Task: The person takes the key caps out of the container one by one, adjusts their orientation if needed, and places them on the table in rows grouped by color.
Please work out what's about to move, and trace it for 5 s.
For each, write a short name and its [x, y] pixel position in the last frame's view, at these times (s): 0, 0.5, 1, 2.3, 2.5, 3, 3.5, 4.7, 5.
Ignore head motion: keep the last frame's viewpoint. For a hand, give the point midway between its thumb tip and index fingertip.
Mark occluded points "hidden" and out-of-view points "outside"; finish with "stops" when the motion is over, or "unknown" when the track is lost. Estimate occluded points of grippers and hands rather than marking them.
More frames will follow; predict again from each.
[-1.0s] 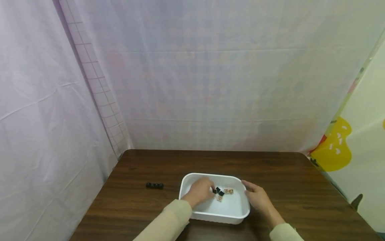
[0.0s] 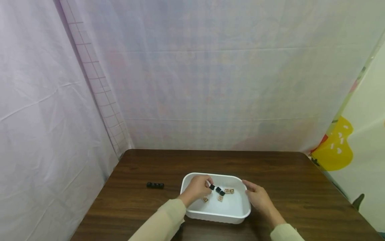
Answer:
black key cap: [212, 187] [209, 186] [205, 181] [169, 178] [159, 175] [145, 177] [144, 182] stops
left hand: [216, 186] [216, 184] [210, 181] [176, 176] [166, 174] [152, 177] [151, 182] [168, 168] [196, 170]

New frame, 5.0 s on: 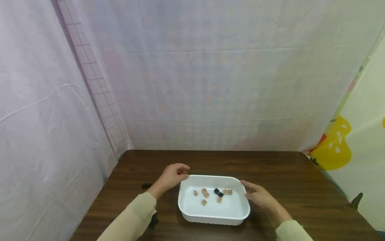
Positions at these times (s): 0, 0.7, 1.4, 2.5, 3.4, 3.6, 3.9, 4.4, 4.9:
black key cap: [217, 191] [217, 191] [214, 195] [204, 185] [202, 182] [198, 180] [190, 179] [173, 178] [151, 176]
left hand: [194, 171] [219, 189] [218, 193] [214, 187] [209, 181] [204, 179] [196, 178] [180, 178] [158, 175]

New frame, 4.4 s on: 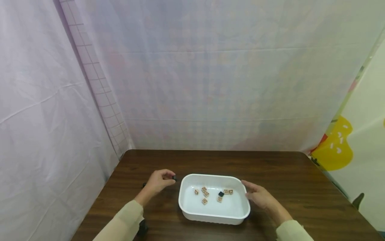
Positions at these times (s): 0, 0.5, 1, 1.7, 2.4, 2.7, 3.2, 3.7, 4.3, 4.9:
black key cap: [174, 177] [152, 175] [139, 179] [140, 185] stops
left hand: [181, 177] [159, 175] [146, 178] [147, 184] [151, 174] [171, 168] [212, 179] [224, 188] [221, 191] [222, 194]

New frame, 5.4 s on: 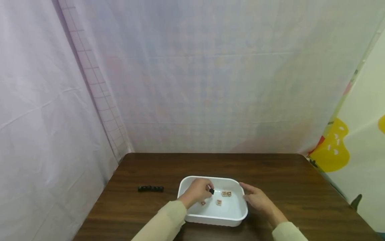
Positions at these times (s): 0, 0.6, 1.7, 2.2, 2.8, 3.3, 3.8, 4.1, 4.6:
black key cap: [212, 191] [209, 187] [183, 175] [149, 172] [133, 185] [135, 188] stops
left hand: [216, 190] [216, 188] [190, 174] [157, 172] [140, 184] [142, 187] [142, 185] [143, 181] [167, 173]

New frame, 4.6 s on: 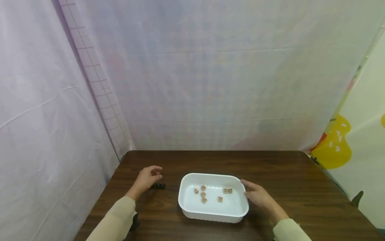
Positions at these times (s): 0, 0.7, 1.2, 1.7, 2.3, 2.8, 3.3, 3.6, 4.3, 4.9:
beige key cap: [204, 200] [204, 200] [204, 200] [205, 200] [204, 188] [196, 182] [176, 182] [163, 188] [161, 199] [161, 200]
left hand: [168, 171] [208, 188] [209, 198] [210, 198] [209, 187] [204, 181] [184, 179] [172, 185] [168, 199] [167, 199]

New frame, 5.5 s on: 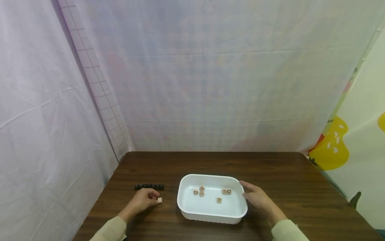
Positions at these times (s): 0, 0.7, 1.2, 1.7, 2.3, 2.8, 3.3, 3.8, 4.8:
beige key cap: [196, 192] [196, 192] [196, 192] [196, 192] hidden hidden [201, 190] [199, 184] [165, 184]
left hand: [165, 198] [167, 196] [185, 182] [205, 183] [200, 190] [202, 192] [208, 189] [208, 185] [173, 182]

